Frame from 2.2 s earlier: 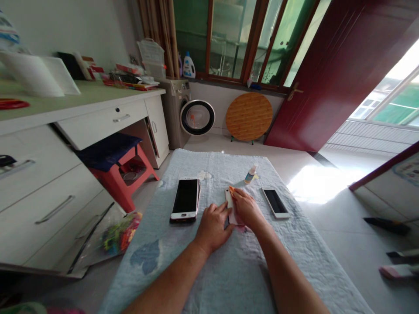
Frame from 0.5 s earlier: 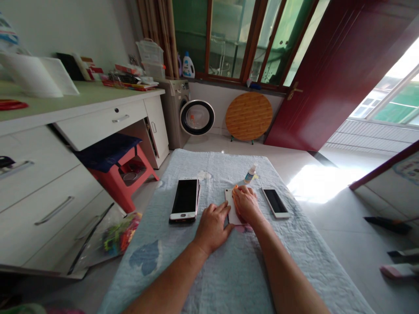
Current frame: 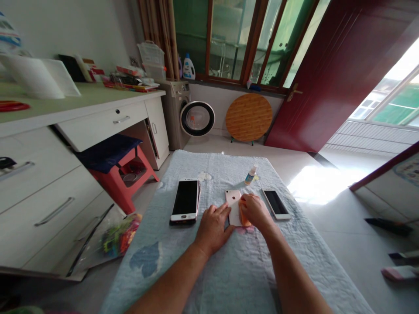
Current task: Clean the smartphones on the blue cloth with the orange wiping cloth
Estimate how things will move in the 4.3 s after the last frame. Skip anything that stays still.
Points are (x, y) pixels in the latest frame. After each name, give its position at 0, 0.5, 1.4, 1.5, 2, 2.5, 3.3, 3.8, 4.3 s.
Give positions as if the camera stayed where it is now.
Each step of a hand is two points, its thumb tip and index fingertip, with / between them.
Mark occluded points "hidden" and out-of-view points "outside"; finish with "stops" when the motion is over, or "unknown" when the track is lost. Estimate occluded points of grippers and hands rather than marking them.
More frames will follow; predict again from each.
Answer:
orange wiping cloth: (244, 215) (254, 232) (258, 200) (261, 204) (255, 200) (268, 209) stops
left hand: (234, 227)/(234, 210) (234, 226)/(233, 209) (231, 226)/(232, 209) (232, 225)/(232, 209) (231, 225)/(232, 209) (233, 224)/(233, 212) (228, 222)/(230, 200) (220, 215)/(228, 202) (220, 213)/(226, 195)
right hand: (242, 202)/(241, 205) (249, 222)/(246, 223) (259, 189)/(257, 188) (258, 194)/(257, 195) (246, 203)/(245, 201) (241, 207)/(238, 205) (238, 210)/(231, 205) (229, 217)/(226, 203) (236, 214)/(234, 195)

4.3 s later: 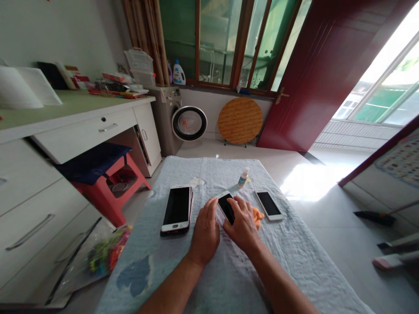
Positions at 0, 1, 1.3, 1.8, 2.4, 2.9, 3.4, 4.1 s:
orange wiping cloth: (258, 216) (258, 216) (258, 216) (258, 216) (258, 216) (258, 216) (258, 216) (249, 209)
rose-gold smartphone with white front: (230, 209) (268, 202) (268, 203) (268, 204) (271, 205) stops
large white smartphone: (177, 207) (177, 207) (177, 207) (177, 207) (177, 207) (179, 206) (181, 206) (218, 220)
left hand: (214, 220)/(218, 200) (216, 223)/(224, 206) (217, 223)/(224, 207) (218, 224)/(226, 209) (205, 210)/(208, 197) (190, 211)/(175, 193) (187, 209)/(175, 192) (221, 231)/(218, 208)
right hand: (230, 219)/(227, 200) (266, 206)/(266, 193) (263, 206)/(267, 193) (264, 207)/(268, 194) (243, 206)/(244, 194) (233, 214)/(229, 204) (234, 211)/(230, 203) (248, 208)/(244, 200)

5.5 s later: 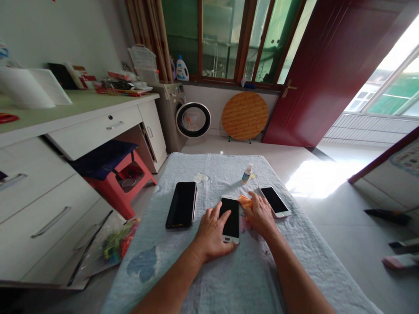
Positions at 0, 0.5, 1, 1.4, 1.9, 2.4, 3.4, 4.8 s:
orange wiping cloth: (245, 202) (246, 207) (239, 211) (234, 210) (229, 206) (222, 222) (227, 204) (226, 215)
right hand: (249, 206)/(248, 195) (243, 208)/(244, 209) (238, 207)/(245, 210) (236, 207)/(237, 211) (234, 207)/(229, 205) (233, 226)/(224, 229) (234, 207)/(229, 205) (237, 207)/(236, 202)

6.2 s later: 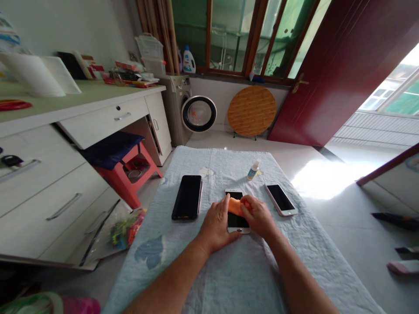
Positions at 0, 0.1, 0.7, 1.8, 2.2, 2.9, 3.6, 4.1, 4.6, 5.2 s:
orange wiping cloth: (236, 207) (234, 208) (236, 209) (234, 203) (237, 200) (231, 213) (249, 222) (235, 212) (235, 216) (244, 207)
right hand: (243, 206)/(240, 206) (241, 209)/(238, 211) (238, 211)/(235, 205) (239, 210)/(231, 210) (242, 206)/(235, 204) (237, 217)/(230, 220) (257, 223)/(250, 227) (237, 214)/(230, 216) (236, 216)/(232, 220) (243, 207)/(241, 206)

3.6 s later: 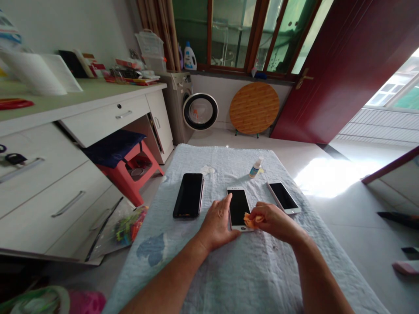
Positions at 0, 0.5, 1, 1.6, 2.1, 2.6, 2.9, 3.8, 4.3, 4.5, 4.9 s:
orange wiping cloth: (251, 221) (237, 210) (237, 214) (246, 205) (235, 212) (238, 217) (249, 212) (241, 225) (239, 220) (240, 215) (252, 219)
right hand: (259, 221)/(252, 225) (239, 212)/(232, 214) (238, 214)/(234, 218) (245, 206)/(243, 204) (236, 215)/(232, 218) (242, 220)/(237, 223) (252, 215)/(247, 217) (242, 228)/(237, 231) (238, 222)/(235, 223) (239, 216)/(236, 218) (254, 222)/(248, 223)

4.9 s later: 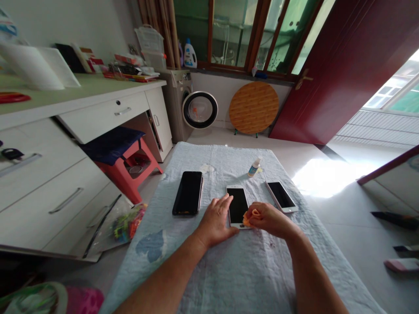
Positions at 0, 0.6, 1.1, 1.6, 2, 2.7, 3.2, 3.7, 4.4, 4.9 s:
orange wiping cloth: (250, 217) (242, 202) (241, 196) (239, 190) (232, 188) (240, 188) (244, 189) (232, 192) (248, 190) (250, 210)
left hand: (238, 231)/(235, 198) (238, 232)/(236, 203) (237, 233)/(236, 204) (237, 232)/(236, 204) (238, 232)/(237, 204) (239, 231)/(239, 206) (240, 233)/(240, 208) (243, 234)/(243, 208) (244, 235)/(242, 210) (243, 233)/(239, 209)
right hand: (252, 220)/(246, 221) (244, 203)/(242, 202) (242, 198)/(238, 198) (244, 196)/(236, 186) (237, 197)/(230, 187) (246, 195)/(239, 189) (246, 193)/(240, 188) (239, 196)/(229, 191) (252, 196)/(247, 192) (256, 214)/(252, 214)

